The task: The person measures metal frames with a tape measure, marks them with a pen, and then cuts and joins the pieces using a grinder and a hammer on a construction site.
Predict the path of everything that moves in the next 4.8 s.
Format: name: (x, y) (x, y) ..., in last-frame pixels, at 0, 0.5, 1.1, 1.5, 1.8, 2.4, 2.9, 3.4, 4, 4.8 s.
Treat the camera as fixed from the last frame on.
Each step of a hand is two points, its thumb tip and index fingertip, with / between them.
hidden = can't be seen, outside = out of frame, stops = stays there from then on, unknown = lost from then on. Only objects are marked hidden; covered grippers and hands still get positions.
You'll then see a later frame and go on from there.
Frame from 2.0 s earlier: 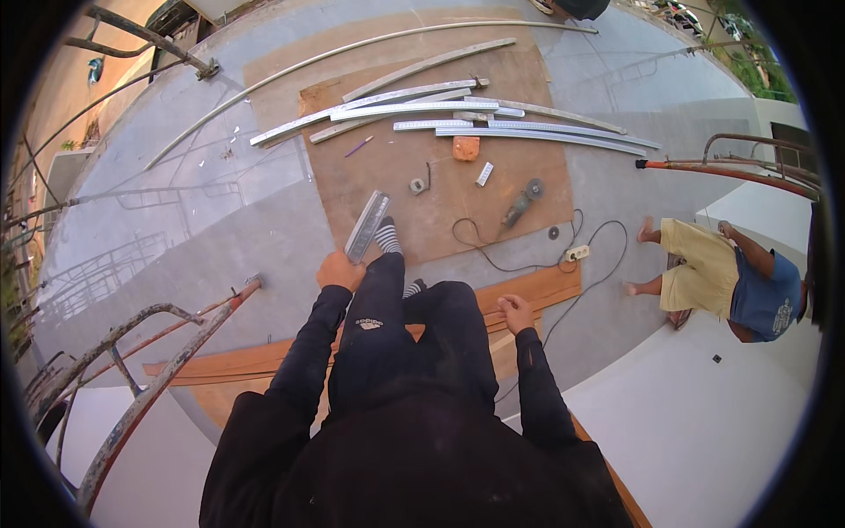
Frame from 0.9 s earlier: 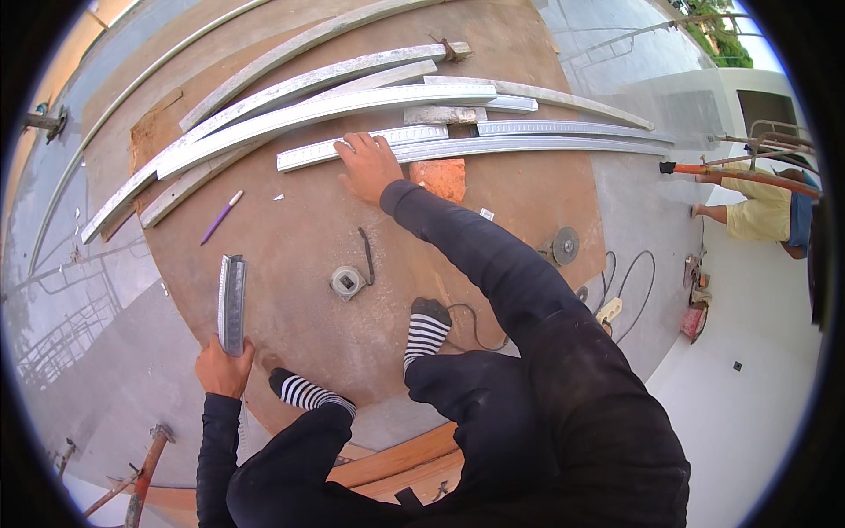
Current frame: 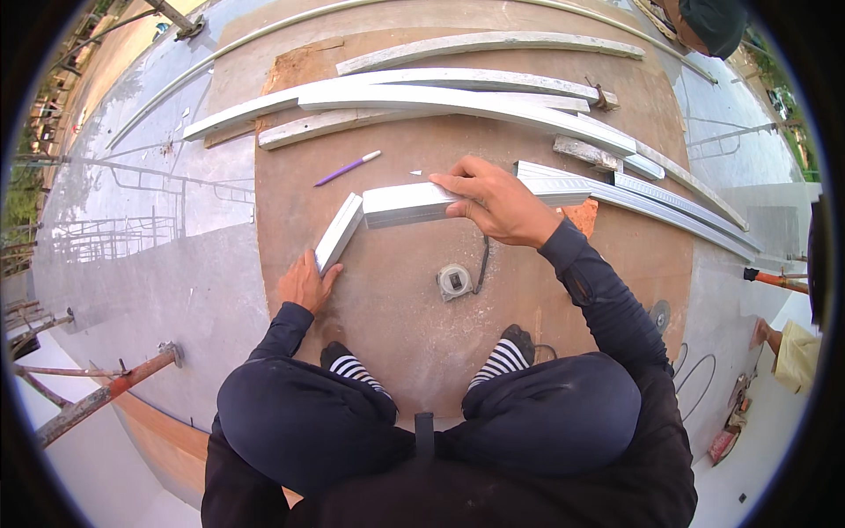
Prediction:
long silver metal channel: (333, 243) (366, 230) (358, 280) stops
short silver metal channel: (456, 198) (450, 236) stops
grey tape measure: (454, 281) (447, 286) (440, 290) (410, 288) (454, 262) (538, 212) (572, 208) (574, 209) (574, 207) (471, 311)
left hand: (341, 269)/(312, 263) (370, 273)/(361, 244) (387, 281)/(378, 260) (397, 283)/(393, 284) (396, 285)/(385, 282) (302, 249)/(297, 261) (341, 262)/(332, 271) (355, 255)/(346, 260) (366, 252)/(355, 257) (382, 273)/(371, 275)
right hand: (450, 213)/(436, 183) (411, 262)/(400, 245) (429, 307)/(437, 276) (404, 305)/(414, 280) (401, 293)/(406, 280) (534, 208)/(528, 200) (573, 212)/(564, 203) (577, 214)/(567, 200) (583, 211)/(571, 198) (474, 323)/(468, 306)

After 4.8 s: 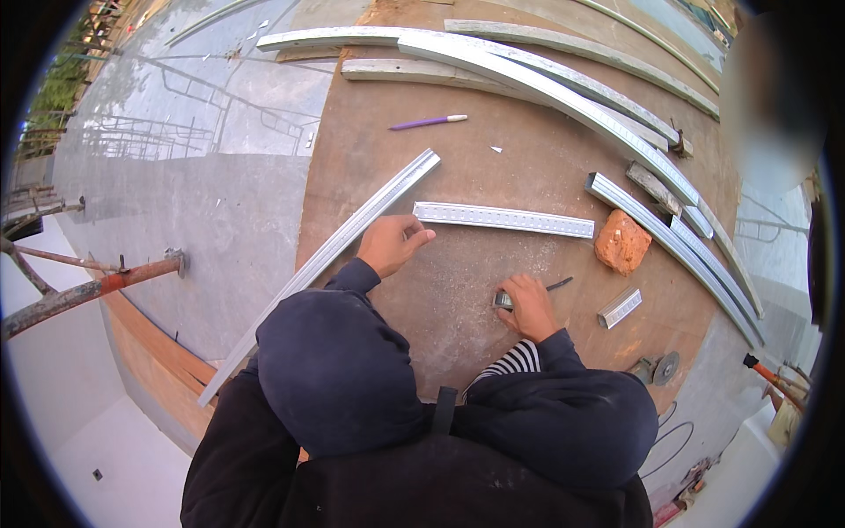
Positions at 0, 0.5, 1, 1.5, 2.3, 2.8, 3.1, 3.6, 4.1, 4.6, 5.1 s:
long silver metal channel: (317, 264) (406, 181) (355, 227) (371, 262) (416, 239) (431, 238) (441, 250) (413, 279) (420, 252) (422, 252) (431, 258)
short silver metal channel: (506, 219) (503, 218) (500, 209) (502, 211) (541, 197) (550, 196) (562, 197) (561, 199) (613, 179) (596, 190) (583, 180)
left hand: (430, 235)/(416, 234) (404, 195)/(396, 178) (361, 242)/(350, 220) (387, 274)/(383, 239) (433, 254)/(429, 221) (445, 251)/(445, 211) (450, 263)/(456, 224) (404, 309)/(404, 286) (418, 287)/(401, 262) (422, 284)/(406, 255) (430, 282)/(421, 262)
right hand: (501, 313)/(501, 294) (514, 244)/(518, 212) (516, 224)/(513, 199) (524, 218)/(514, 193) (572, 167)/(546, 173) (582, 171)/(566, 174) (587, 170)/(575, 177) (581, 167)/(572, 175) (647, 164)/(632, 157) (631, 165)/(617, 160) (603, 151)/(602, 158)

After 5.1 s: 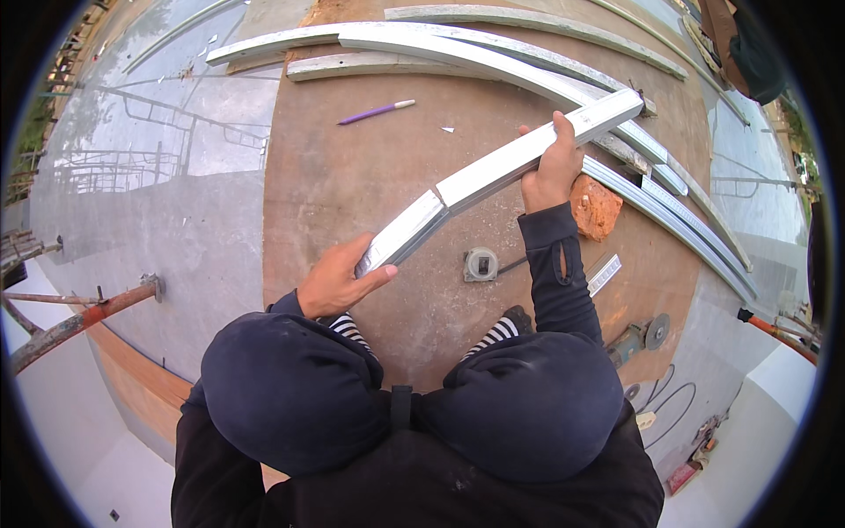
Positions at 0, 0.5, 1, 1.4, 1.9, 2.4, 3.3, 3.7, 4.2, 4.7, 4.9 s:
long silver metal channel: (389, 244) (400, 246) (397, 242) (420, 239) (396, 267) (391, 272) (372, 256) (323, 246) (345, 241) stops
short silver metal channel: (541, 148) (520, 142) (546, 151) (549, 160) (514, 159) (516, 168) (585, 204) (604, 207) stops
grey tape measure: (479, 265) (479, 265) (479, 265) (479, 265) (479, 265) (479, 265) (479, 265) (479, 265) (441, 266) (391, 267) (442, 236)
left hand: (393, 270)/(383, 252) (399, 272)/(384, 260) (394, 266)/(381, 250) (423, 255)/(407, 227) (395, 292)/(379, 258) (391, 293)/(384, 267) (380, 276)/(366, 259) (424, 253)/(415, 232) (434, 255)/(417, 219) (374, 250)/(374, 259) (290, 237)/(288, 246)
right hand: (559, 115)/(560, 124) (526, 102)/(528, 106) (547, 122)/(557, 125) (553, 133)/(560, 137) (515, 128)/(524, 130) (518, 138)/(526, 145) (606, 179)/(599, 183) (535, 255)/(538, 246) (456, 309)/(464, 269) (389, 284)/(392, 252) (443, 245)/(447, 225)

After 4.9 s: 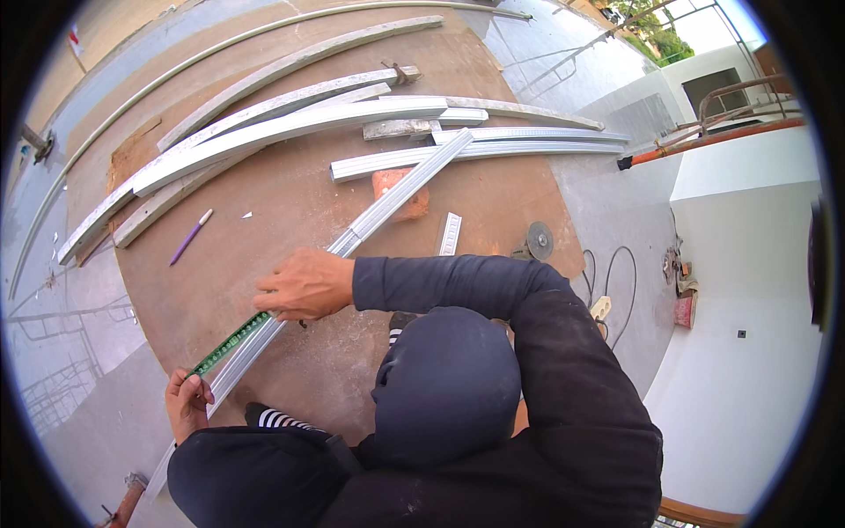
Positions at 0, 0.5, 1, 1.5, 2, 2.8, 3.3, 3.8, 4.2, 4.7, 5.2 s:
grey tape measure: (275, 312) (313, 261) (252, 271) (288, 271) (470, 139) (488, 144) (465, 136) (453, 169) (460, 138) (482, 147) (411, 177)
left hand: (181, 384)/(185, 392) (151, 510)/(153, 510) (154, 482)/(154, 479) (153, 466)/(157, 468) (163, 477)/(168, 478) (151, 450)/(157, 452) (148, 480)/(156, 484) (175, 489)/(181, 491) (164, 479)/(170, 482) (163, 476)/(169, 480) (148, 482)/(153, 483)
right hand: (279, 319)/(269, 302) (397, 199)/(360, 213) (284, 256)/(248, 279) (303, 274)/(259, 296) (477, 149)/(464, 135) (495, 151)/(483, 136) (489, 148)/(485, 130) (509, 133)/(494, 119) (489, 145)/(479, 131) (492, 154)/(481, 141) (429, 188)/(416, 168)

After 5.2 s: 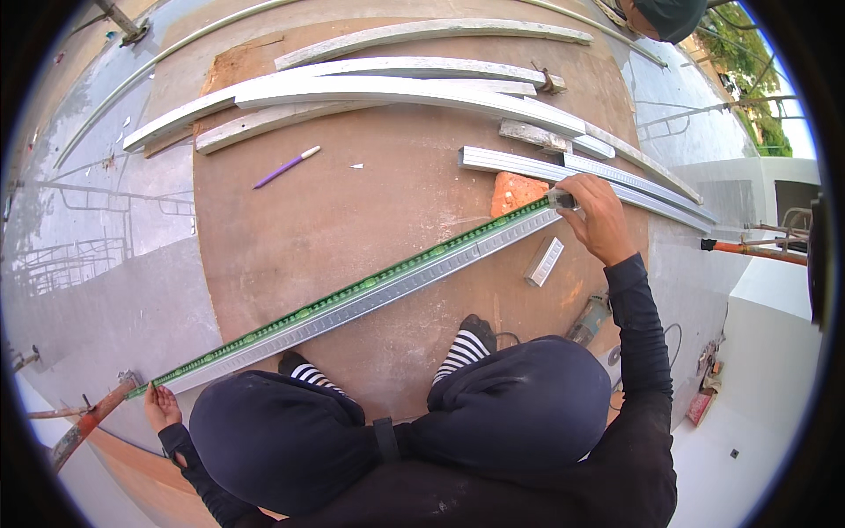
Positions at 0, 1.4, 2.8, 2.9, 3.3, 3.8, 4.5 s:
long silver metal channel: (310, 329) (355, 310) (323, 284) (312, 281) (290, 274) (244, 249) (260, 265)
short silver metal channel: (518, 230) (566, 200) (537, 182) (535, 181) (525, 186) stops
grey tape measure: (562, 198) (379, 210) stops
long silver metal channel: (416, 90) (416, 90) (416, 90) (416, 90) (431, 91) (438, 47) (543, 143)
left hand: (148, 377)/(152, 379) (340, 330)/(332, 308) (313, 331)/(307, 302) (303, 323)/(290, 298) (294, 306)/(264, 282) (255, 278)/(223, 269) (276, 305)/(246, 282)
right hand: (569, 213)/(567, 190) (525, 221)/(526, 203) (499, 195)/(509, 171) (497, 200)/(508, 171) (417, 109)/(423, 80) (470, 57)/(462, 44) (584, 180)/(585, 144)

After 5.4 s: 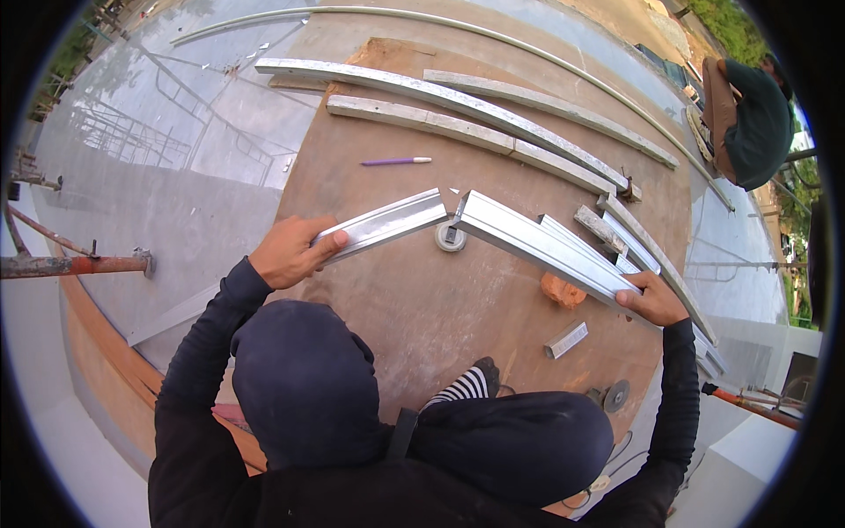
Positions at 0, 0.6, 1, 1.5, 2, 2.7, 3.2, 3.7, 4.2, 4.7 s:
long silver metal channel: (363, 231) (356, 278) (374, 303) (404, 302) (403, 298) (403, 292) (407, 294) (400, 297) (336, 310) (338, 305)
long silver metal channel: (588, 267) (584, 281) (584, 296) (579, 305) (571, 293) (574, 294) (578, 286) (576, 267) (557, 265) (552, 267)
left hand: (349, 237)/(332, 251) (351, 288)/(331, 289) (361, 318)/(340, 305) (422, 335)/(416, 299) (420, 326)/(411, 293) (420, 316)/(411, 284) (421, 321)/(410, 288) (421, 326)/(423, 261) (323, 327)/(320, 306) (326, 324)/(325, 306)
right hand: (616, 299)/(610, 290) (615, 305)/(612, 276) (614, 316)/(616, 283) (595, 331)/(620, 298) (586, 319)/(608, 282) (586, 321)/(609, 287) (588, 313)/(611, 276) (587, 291)/(610, 253) (564, 286)/(599, 247) (552, 287)/(588, 250)

